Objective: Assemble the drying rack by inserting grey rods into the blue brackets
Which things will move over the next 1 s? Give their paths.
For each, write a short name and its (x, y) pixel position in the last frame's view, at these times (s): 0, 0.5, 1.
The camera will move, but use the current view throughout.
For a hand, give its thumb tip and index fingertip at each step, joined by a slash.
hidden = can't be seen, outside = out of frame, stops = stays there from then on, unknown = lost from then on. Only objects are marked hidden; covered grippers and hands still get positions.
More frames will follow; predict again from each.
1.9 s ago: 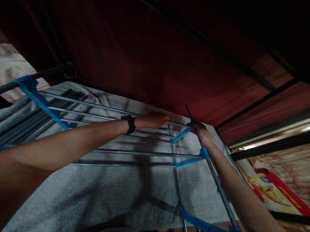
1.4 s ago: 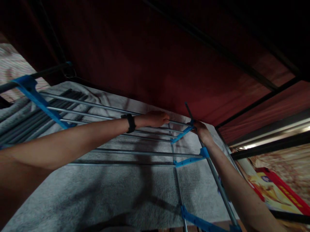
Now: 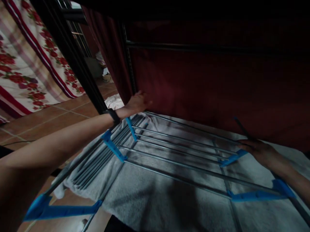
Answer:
left hand: (152, 103)/(150, 98) (137, 118)/(136, 118) (136, 118)/(135, 116)

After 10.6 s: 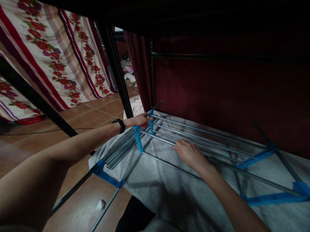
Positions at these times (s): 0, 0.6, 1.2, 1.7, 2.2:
right hand: (175, 148)/(177, 150) (176, 146)/(177, 147) (177, 146)/(178, 148) (167, 145)/(167, 141) (159, 143)/(160, 144)

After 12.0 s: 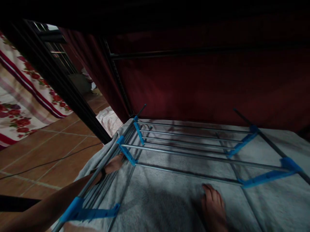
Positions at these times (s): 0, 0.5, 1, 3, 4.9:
grey metal rod: hidden hidden (166, 94) (181, 191) (172, 175)

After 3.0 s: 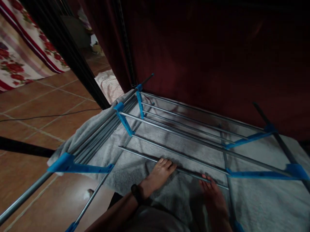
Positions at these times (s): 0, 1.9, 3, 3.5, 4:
grey metal rod: (170, 166) (164, 152) (165, 153) (167, 154) (168, 153)
left hand: (170, 171)/(176, 167) (138, 145)/(136, 142) (132, 143)/(131, 140) (133, 143)/(134, 141) (129, 144)/(130, 138)

